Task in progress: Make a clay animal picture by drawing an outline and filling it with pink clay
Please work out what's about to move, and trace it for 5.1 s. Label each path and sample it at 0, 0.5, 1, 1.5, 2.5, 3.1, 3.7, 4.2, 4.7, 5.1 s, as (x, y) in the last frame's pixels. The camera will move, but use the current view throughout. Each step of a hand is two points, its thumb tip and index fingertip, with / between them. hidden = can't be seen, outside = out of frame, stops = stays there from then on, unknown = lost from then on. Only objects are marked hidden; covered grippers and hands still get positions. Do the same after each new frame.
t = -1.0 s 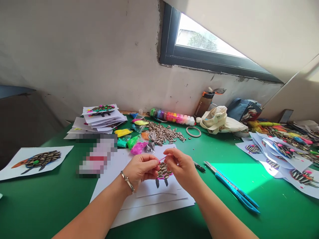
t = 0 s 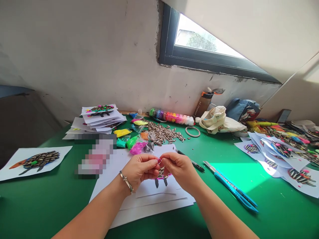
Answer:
left hand: (162, 160)/(160, 162) (161, 159)/(159, 160) (159, 156)/(156, 156) (160, 158)/(156, 160) (159, 156)/(156, 159) (158, 154)/(155, 160) stops
right hand: (163, 160)/(160, 163) (166, 156)/(162, 154) (171, 152)/(166, 150) (169, 155)/(164, 154) (170, 156)/(164, 157) (166, 162)/(161, 164) (165, 164)/(159, 167) (167, 165)/(160, 169) (167, 166)/(160, 170) (166, 164)/(163, 168)

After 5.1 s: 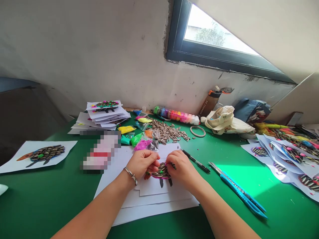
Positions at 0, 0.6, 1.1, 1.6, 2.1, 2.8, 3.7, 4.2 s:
left hand: (163, 152)/(160, 159) (164, 155)/(160, 160) (163, 155)/(159, 160) (164, 156)/(159, 162) (164, 156)/(159, 162) (164, 153)/(159, 161) (168, 153)/(166, 174) (168, 154)/(173, 175)
right hand: (171, 163)/(167, 167) (172, 164)/(168, 166) (169, 162)/(165, 167) (168, 164)/(166, 169) (170, 163)/(167, 167) (172, 164)/(170, 172) (163, 166)/(160, 166) (164, 164)/(161, 170)

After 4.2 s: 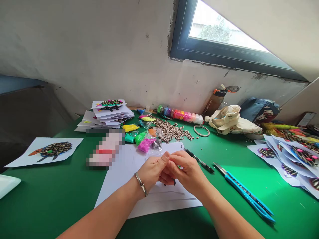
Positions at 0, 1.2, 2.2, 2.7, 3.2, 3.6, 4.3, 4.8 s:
left hand: (172, 153)/(177, 174) (172, 152)/(177, 163) (169, 172)/(175, 170) (162, 174)/(175, 175) (161, 168)/(172, 168) (160, 166)/(171, 165) (153, 159)/(157, 162) (151, 159)/(156, 160)
right hand: (168, 162)/(164, 168) (173, 162)/(168, 164) (178, 166)/(176, 167) (178, 166)/(175, 168) (173, 169)/(169, 171) (178, 171)/(170, 172) (189, 162)/(182, 158) (186, 161)/(182, 165)

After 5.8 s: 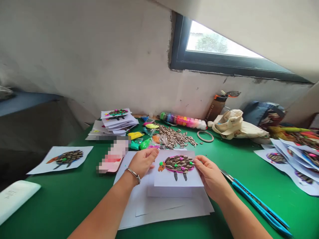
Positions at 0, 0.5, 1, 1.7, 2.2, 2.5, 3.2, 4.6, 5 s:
paper with seed and pink clay animal picture: (177, 168) (168, 158) (118, 109) (115, 111) stops
left hand: (161, 149)/(160, 155) (157, 148)/(150, 156) (108, 105)/(108, 107) (100, 103)/(96, 103) (175, 208)/(182, 189) (178, 210)/(184, 188) (159, 187)/(162, 171) (163, 195)/(166, 173) (163, 194)/(167, 176)
right hand: (193, 158)/(194, 162) (194, 157)/(191, 160) (191, 159)/(188, 166) (188, 160)/(187, 168) (199, 155)/(197, 160) (190, 164)/(184, 160) (174, 164)/(170, 158) (180, 167)/(173, 159) (196, 163)/(193, 153)

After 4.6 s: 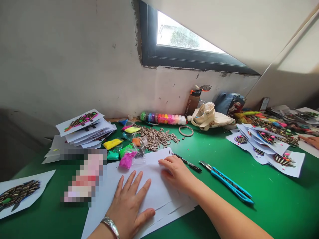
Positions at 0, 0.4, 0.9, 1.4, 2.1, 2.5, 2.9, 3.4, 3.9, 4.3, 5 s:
black pen: (188, 163) (188, 163) hidden hidden (172, 157) (170, 163) (170, 161) (160, 167) (160, 169) (154, 178) (158, 170)
right hand: (165, 170)/(157, 163) (179, 163)/(176, 154) (186, 158)/(176, 146) unknown

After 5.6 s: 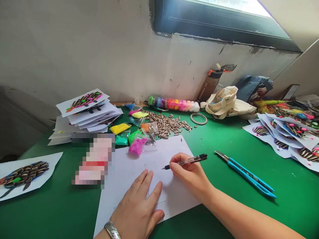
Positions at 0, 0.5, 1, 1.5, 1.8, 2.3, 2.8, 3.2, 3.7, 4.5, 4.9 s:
black pen: (185, 162) (178, 169) (177, 169) (176, 167) (178, 165) (182, 162) (189, 157) (195, 154) (196, 152) (181, 174) (180, 173)
right hand: (170, 165)/(170, 168) (165, 171)/(164, 173) (165, 172)/(163, 173) (164, 170)/(163, 172) (166, 167)/(164, 169) (170, 162)/(169, 167) (176, 158)/(178, 165) (183, 156)/(185, 162) (188, 158)/(189, 162) (170, 177)/(167, 178) (169, 177)/(166, 178)

